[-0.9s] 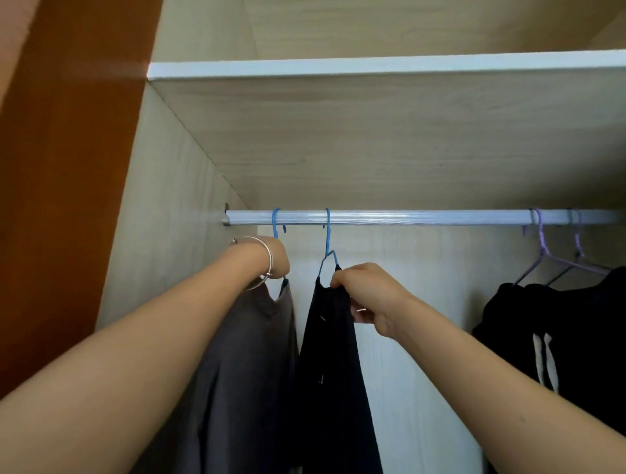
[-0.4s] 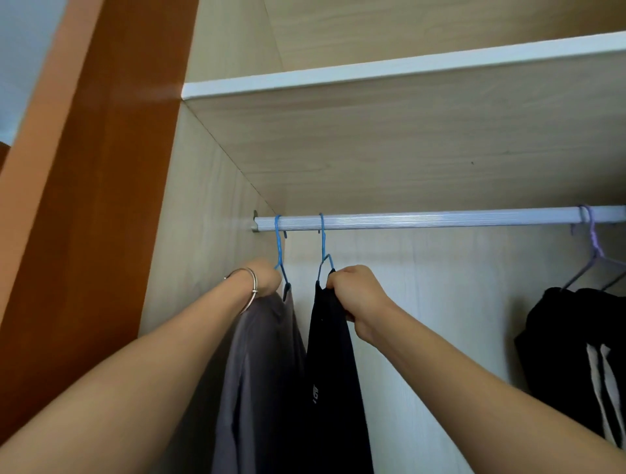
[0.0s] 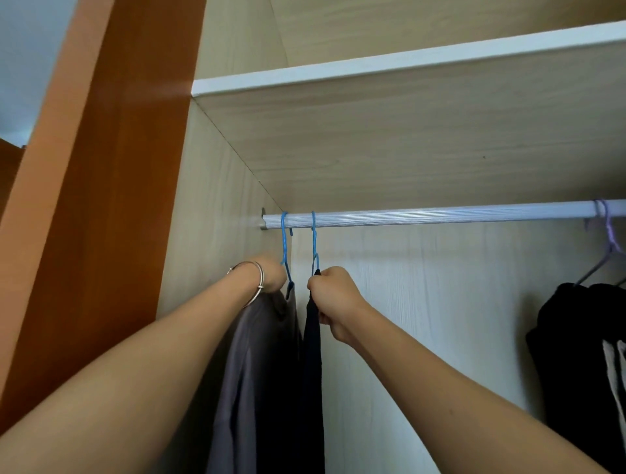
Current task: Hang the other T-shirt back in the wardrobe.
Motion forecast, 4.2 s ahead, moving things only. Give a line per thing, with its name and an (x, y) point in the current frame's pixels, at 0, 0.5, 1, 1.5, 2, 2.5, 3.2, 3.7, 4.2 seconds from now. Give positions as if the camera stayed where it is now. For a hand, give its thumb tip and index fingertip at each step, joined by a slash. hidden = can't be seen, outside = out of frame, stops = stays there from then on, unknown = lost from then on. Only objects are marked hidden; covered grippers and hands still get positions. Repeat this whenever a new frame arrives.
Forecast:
gray T-shirt on blue hanger: (252, 391) (226, 471) outside (297, 337) stops
black T-shirt on blue hanger: (311, 391) (302, 468) (322, 471) outside stops
black drawstring pants on purple hanger: (582, 381) (582, 381) (582, 381) (582, 381) outside outside (389, 413) (364, 432) outside
navy printed garment on purple hanger: outside outside outside outside outside outside (478, 410) (452, 424) outside
left hand: (266, 274)/(267, 282) (253, 326)/(255, 315) outside/(220, 411) outside outside (589, 260)/(600, 268) (391, 262)/(394, 273) (363, 272)/(367, 282) (403, 259)/(378, 278)
right hand: (317, 290)/(314, 287) (296, 377)/(303, 352) outside outside outside outside (458, 294)/(445, 296) (431, 302)/(432, 305) (423, 309)/(422, 284)

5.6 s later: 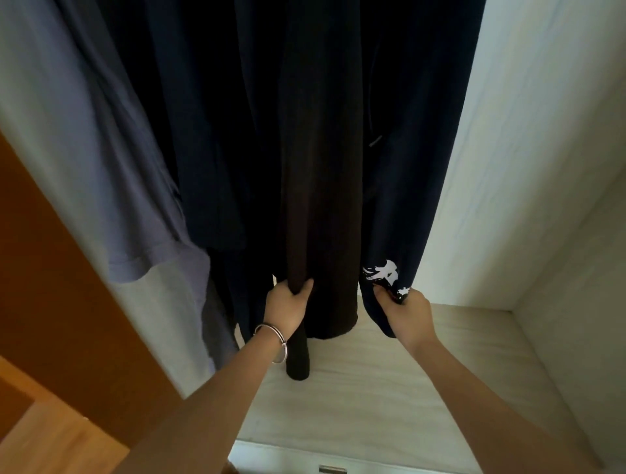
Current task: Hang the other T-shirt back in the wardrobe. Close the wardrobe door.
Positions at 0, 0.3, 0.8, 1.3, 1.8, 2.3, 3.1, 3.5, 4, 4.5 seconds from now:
black drawstring pants on purple hanger: (315, 166) (318, 196) (330, 405) (330, 405) (330, 405) (330, 405) (330, 405) (330, 405) (330, 405) hidden
navy printed garment on purple hanger: (416, 127) (399, 172) (380, 301) (380, 301) (380, 301) (380, 301) (380, 301) (380, 301) hidden hidden
white sliding wardrobe door: outside outside outside outside outside outside outside outside (625, 276) (369, 229)
left hand: (311, 277)/(308, 283) (311, 318)/(306, 322) (304, 421)/(280, 394) outside outside outside outside outside (471, 444)/(406, 380) (221, 385)/(162, 347)
right hand: (379, 285)/(379, 301) (379, 324)/(380, 332) (412, 404)/(410, 394) outside outside outside outside outside (524, 367)/(554, 303) (223, 329)/(190, 261)

